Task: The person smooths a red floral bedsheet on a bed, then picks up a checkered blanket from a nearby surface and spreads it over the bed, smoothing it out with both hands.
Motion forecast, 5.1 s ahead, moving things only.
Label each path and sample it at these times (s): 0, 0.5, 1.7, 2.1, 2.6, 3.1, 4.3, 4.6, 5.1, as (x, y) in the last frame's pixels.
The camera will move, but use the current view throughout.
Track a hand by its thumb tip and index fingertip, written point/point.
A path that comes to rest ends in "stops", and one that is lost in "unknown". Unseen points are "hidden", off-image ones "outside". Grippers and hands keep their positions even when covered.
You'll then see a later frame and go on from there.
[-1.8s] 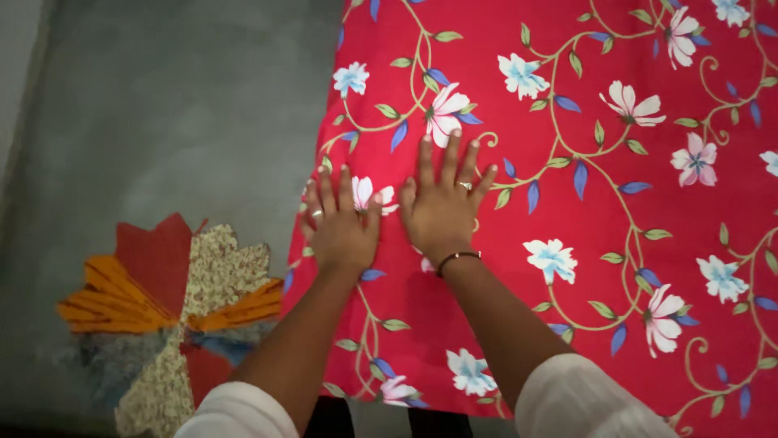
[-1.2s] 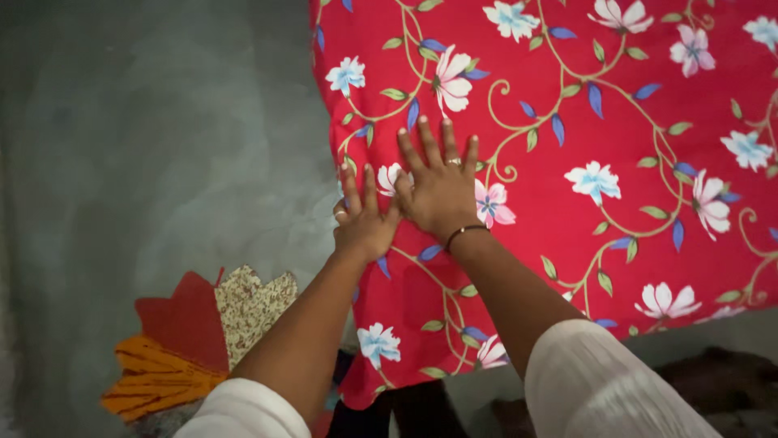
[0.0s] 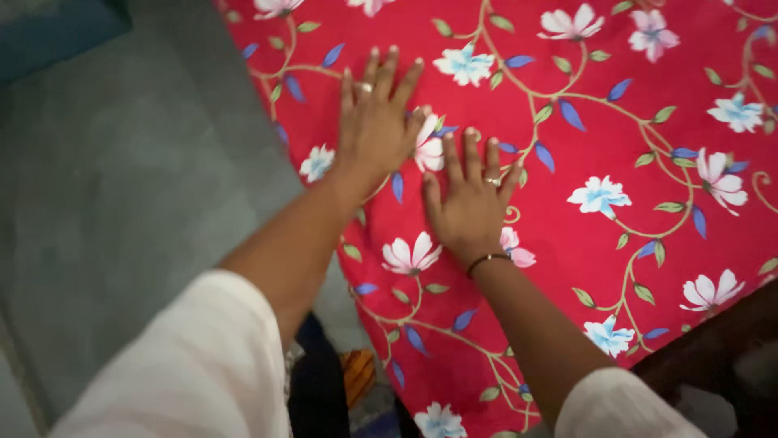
left hand: (422, 111)/(411, 62) (346, 133)/(348, 117) outside (304, 7)/outside outside outside outside outside outside
right hand: (428, 175)/(449, 135) (387, 112)/(421, 78) outside outside outside outside outside outside outside

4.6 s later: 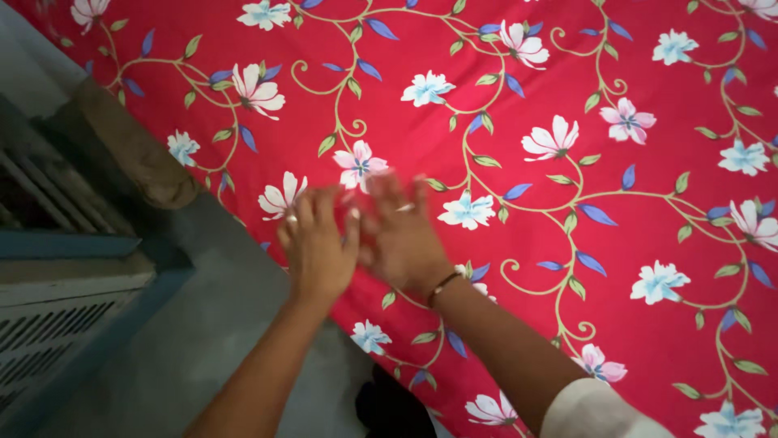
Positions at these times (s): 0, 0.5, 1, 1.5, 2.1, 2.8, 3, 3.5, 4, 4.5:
left hand: (355, 219)/(339, 192) (294, 155)/(269, 118) (205, 188)/(172, 156) (200, 157)/(171, 123) (224, 141)/(185, 106) (300, 202)/(276, 170) (318, 212)/(298, 178) (295, 223)/(273, 200) (266, 213)/(234, 191) (204, 155)/(173, 134)
right hand: (361, 242)/(359, 194) (380, 58)/(409, 17) (298, 61)/(302, 8) (254, 116)/(240, 60) (268, 177)/(264, 132) (311, 239)/(310, 188) (354, 253)/(349, 215) (334, 230)/(342, 191) (284, 185)/(293, 140) (271, 148)/(290, 107)

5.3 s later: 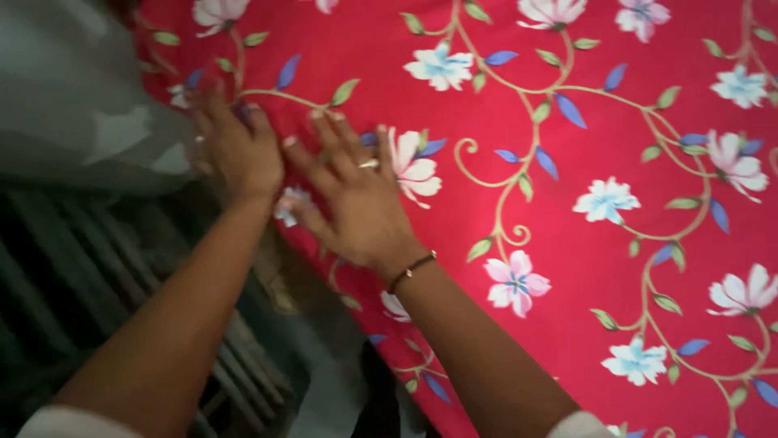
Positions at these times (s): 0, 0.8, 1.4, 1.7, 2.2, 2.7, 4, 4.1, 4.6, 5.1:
left hand: (270, 100)/(222, 69) (615, 207)/(658, 149) outside outside outside outside outside outside outside outside
right hand: (296, 201)/(305, 138) (732, 306)/outside outside outside outside outside outside outside outside outside

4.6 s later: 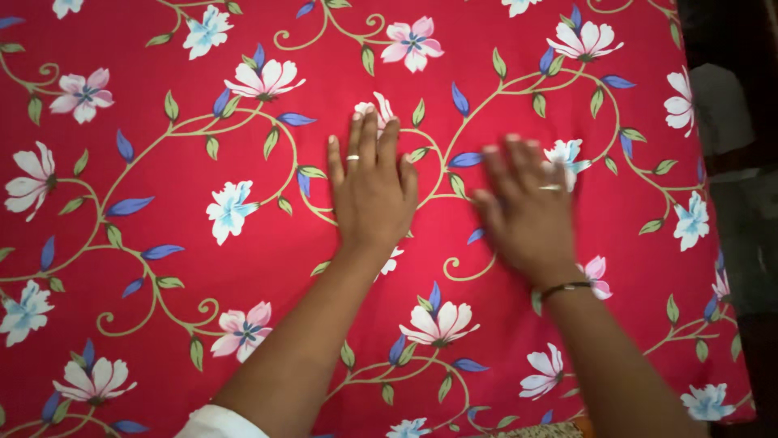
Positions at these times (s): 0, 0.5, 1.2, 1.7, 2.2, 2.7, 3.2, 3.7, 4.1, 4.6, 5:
left hand: (405, 159)/(388, 121) (470, 163)/(448, 123) (753, 300)/(741, 251) outside/(771, 310) (689, 317)/(679, 274) (533, 212)/(504, 173) (493, 214)/(455, 178) (575, 266)/(549, 220) (724, 311)/(688, 228) outside outside
right hand: (482, 192)/(496, 147) (510, 191)/(525, 144) (688, 208)/(726, 157) (658, 245)/(690, 190) (620, 262)/(632, 201) (594, 221)/(609, 163) (512, 254)/(511, 212) (657, 264)/(688, 219) (742, 337)/outside outside unknown

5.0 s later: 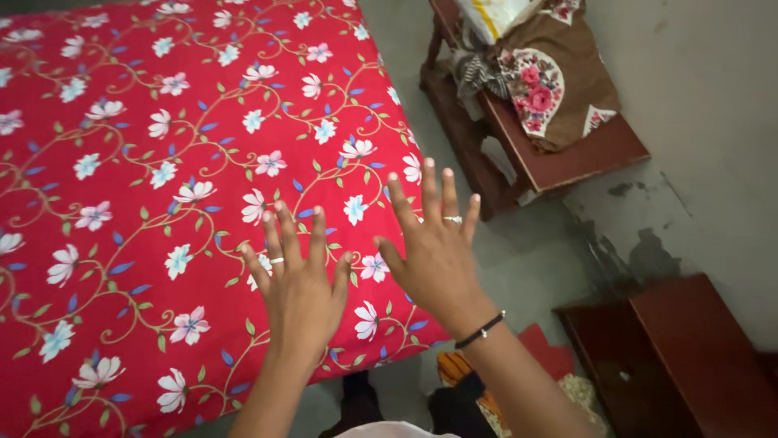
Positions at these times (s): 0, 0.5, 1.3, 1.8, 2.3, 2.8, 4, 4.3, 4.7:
white and yellow pillow with black lettering: (498, 16) (498, 16) (498, 16) (498, 16) (498, 16) (498, 16) outside outside (559, 32)
left hand: (347, 256)/(314, 209) (452, 230)/(415, 185) (602, 148)/(578, 104) (603, 40)/outside outside outside outside outside (534, 28)/(530, 26)
right hand: (377, 240)/(394, 175) (497, 215)/(513, 143) (633, 131)/(659, 66) (624, 31)/outside outside outside outside outside (554, 11)/(547, 11)

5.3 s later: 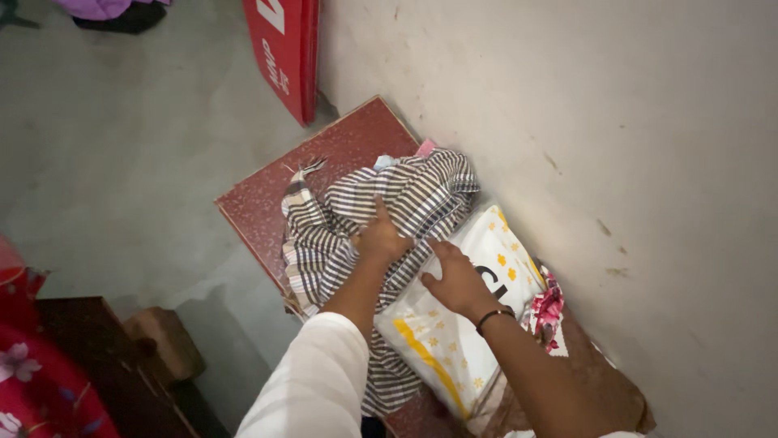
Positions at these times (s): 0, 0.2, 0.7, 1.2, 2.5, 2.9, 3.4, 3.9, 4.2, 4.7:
black and white checkered blanket: (371, 231) (372, 231) (379, 295) outside outside outside outside outside outside outside
left hand: (414, 243)/(384, 207) (426, 248)/(418, 241) (381, 287)/(371, 238) (357, 312)/(336, 261) unknown
right hand: (424, 276)/(432, 240) (441, 250)/(457, 228) (425, 233)/(412, 227) (494, 289)/(459, 221) outside unknown

